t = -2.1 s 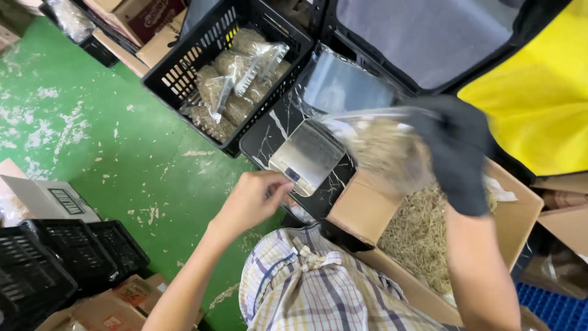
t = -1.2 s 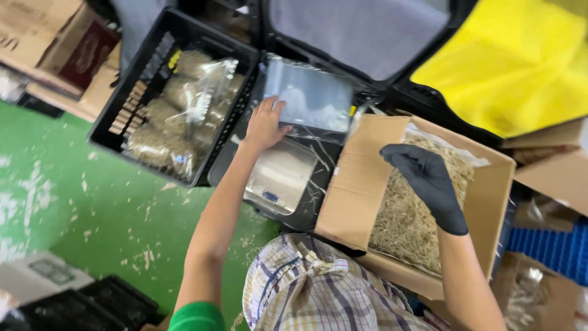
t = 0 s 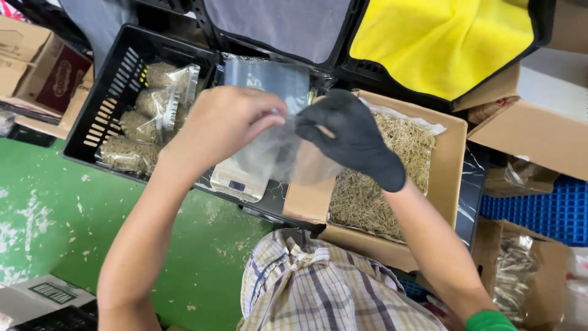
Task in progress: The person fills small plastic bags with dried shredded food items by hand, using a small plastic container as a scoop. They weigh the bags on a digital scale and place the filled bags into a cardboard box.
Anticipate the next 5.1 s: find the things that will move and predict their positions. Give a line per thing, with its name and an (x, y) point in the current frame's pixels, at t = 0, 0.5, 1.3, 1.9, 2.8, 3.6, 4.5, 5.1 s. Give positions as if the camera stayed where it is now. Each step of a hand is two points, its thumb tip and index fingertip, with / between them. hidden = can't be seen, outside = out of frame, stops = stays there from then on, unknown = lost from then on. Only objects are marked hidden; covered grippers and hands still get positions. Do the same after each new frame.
clear plastic zip pouch: (280, 152) (267, 178) (192, 226) (323, 146) (334, 174) (348, 159) (399, 151) (421, 186)
clear plastic zip pouch: (299, 154) (337, 166) (267, 89) stops
left hand: (277, 117)/(282, 114) (249, 166)/(248, 160) (208, 235)/(211, 230) (345, 201)/(344, 204) (345, 200)/(337, 213) (353, 192)/(349, 196) (387, 200)/(385, 205) (372, 134)/(377, 133)
right hand: (295, 129)/(297, 122) (317, 128)/(324, 124) (253, 132)/(272, 142) (349, 203)/(339, 180) (347, 200)/(341, 183) (361, 182)/(361, 173) (361, 182)/(357, 190) (388, 188)/(378, 194)

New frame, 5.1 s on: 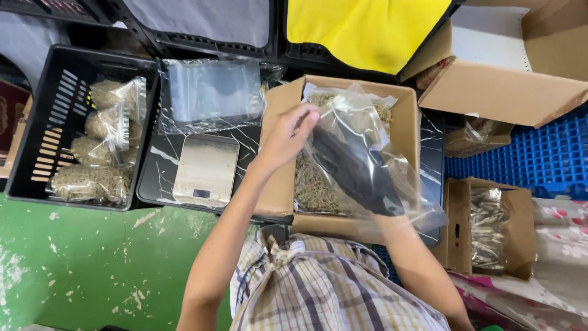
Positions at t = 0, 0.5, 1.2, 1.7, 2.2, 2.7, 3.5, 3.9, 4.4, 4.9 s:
clear plastic zip pouch: (367, 161) (371, 184) (365, 194) (292, 173) (287, 186) (243, 211) (273, 207) (213, 199) (284, 156) (336, 148)
left hand: (318, 117)/(323, 115) (326, 125)/(331, 140) (313, 156)/(320, 157) (223, 159)/(228, 168) (225, 189)/(233, 185) (304, 249)/(321, 179) (290, 227)/(266, 163) (234, 242)/(136, 177) (300, 219)/(224, 131) (354, 174)/(322, 127)
right hand: (352, 167)/(345, 175) (360, 177)/(350, 184) (364, 181)/(350, 190) (359, 169)/(339, 180) (351, 164)/(329, 178) (294, 180)/(286, 176) (306, 175)/(299, 164) (305, 145)/(308, 105) (338, 138)/(337, 107) (388, 144)/(383, 106)

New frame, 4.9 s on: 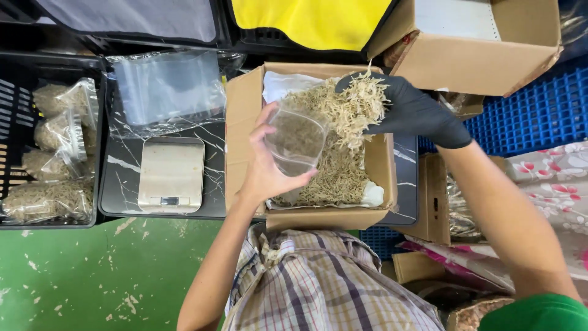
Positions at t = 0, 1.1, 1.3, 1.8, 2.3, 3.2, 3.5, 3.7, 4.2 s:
clear plastic zip pouch: (294, 147) (325, 151) (326, 146) (326, 147) (318, 152) (286, 166) (310, 143) (326, 144) (328, 142)
left hand: (317, 171)/(274, 127) (348, 168)/(320, 137) (346, 164)/(318, 138) (351, 170)/(323, 134) (345, 171)/(312, 138) (310, 193)/(263, 164) (338, 173)/(296, 137) (352, 170)/(316, 130) (349, 169)/(313, 133)
right hand: (348, 138)/(340, 97) (339, 142)/(306, 100) (347, 133)/(328, 79) (341, 148)/(327, 107) (314, 146)/(312, 146) (326, 144)/(326, 105) (350, 140)/(333, 85) (348, 147)/(311, 102) (337, 118)/(317, 117)

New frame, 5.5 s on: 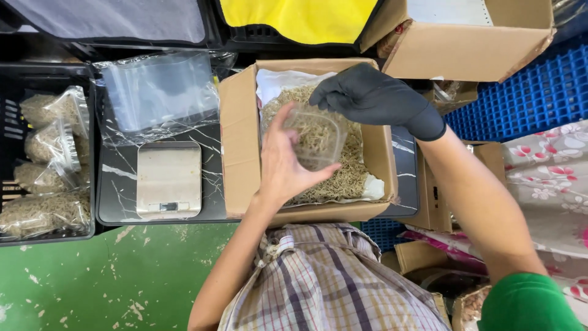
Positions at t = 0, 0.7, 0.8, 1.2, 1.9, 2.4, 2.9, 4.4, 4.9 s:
clear plastic zip pouch: (314, 138) (291, 150) (291, 147) (320, 145) (328, 141) (327, 143) (313, 155) stops
left hand: (340, 165)/(296, 113) (320, 178)/(267, 155) (323, 170)/(271, 148) (350, 165)/(304, 125) (348, 157)/(310, 132) (338, 163)/(310, 130) (330, 163)/(301, 139) (293, 163)/(295, 159) (295, 161)/(300, 157)
right hand: (328, 97)/(314, 98) (324, 162)/(317, 127) (332, 162)/(317, 120) (345, 137)/(298, 103) (342, 99)/(325, 71) (327, 134)/(316, 122) (314, 142)/(319, 140) (332, 102)/(322, 88) (321, 134)/(313, 124)

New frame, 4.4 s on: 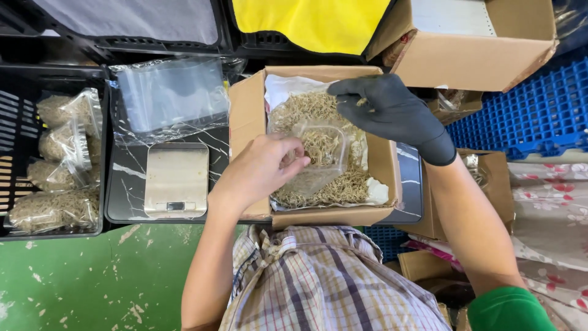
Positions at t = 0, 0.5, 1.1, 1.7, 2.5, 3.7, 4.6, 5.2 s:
clear plastic zip pouch: (319, 154) (318, 154) (289, 171) (315, 155) (320, 161) (311, 161) (276, 127) (139, 172)
left hand: (301, 164)/(302, 161) (302, 162)/(307, 158) (258, 188)/(265, 192) (303, 157)/(305, 158) (315, 155)/(315, 160) (293, 175)/(305, 175) (230, 162)/(213, 139) (137, 244)/(140, 236)
right hand: (339, 106)/(330, 93) (328, 136)/(321, 127) (297, 142)/(304, 132) (379, 135)/(352, 94) (341, 155)/(326, 114) (327, 178)/(325, 171) (270, 121)/(265, 108) (118, 185)/(140, 176)

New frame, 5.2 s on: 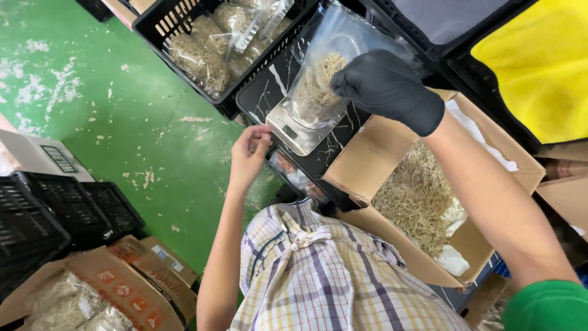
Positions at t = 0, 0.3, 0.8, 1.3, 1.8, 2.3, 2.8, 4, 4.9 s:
clear plastic zip pouch: (319, 87) (317, 92) (327, 87) (327, 87) (327, 87) (327, 87) (327, 87) (326, 88) (333, 91)
left hand: (266, 136)/(271, 132) (267, 135)/(273, 130) (295, 142)/(299, 138) (403, 184)/(407, 187) (397, 186)/(401, 187) (397, 182)/(401, 183) (386, 169)/(395, 174) (319, 138)/(342, 134) (334, 141)/(355, 139)
right hand: (327, 85)/(334, 92) (335, 112)/(326, 88) (415, 101)/(422, 83) (374, 193)/(389, 162) (411, 184)/(407, 173) (456, 191)/(457, 178) (446, 201)/(446, 192) (339, 61)/(321, 58) (356, 65)/(344, 44)

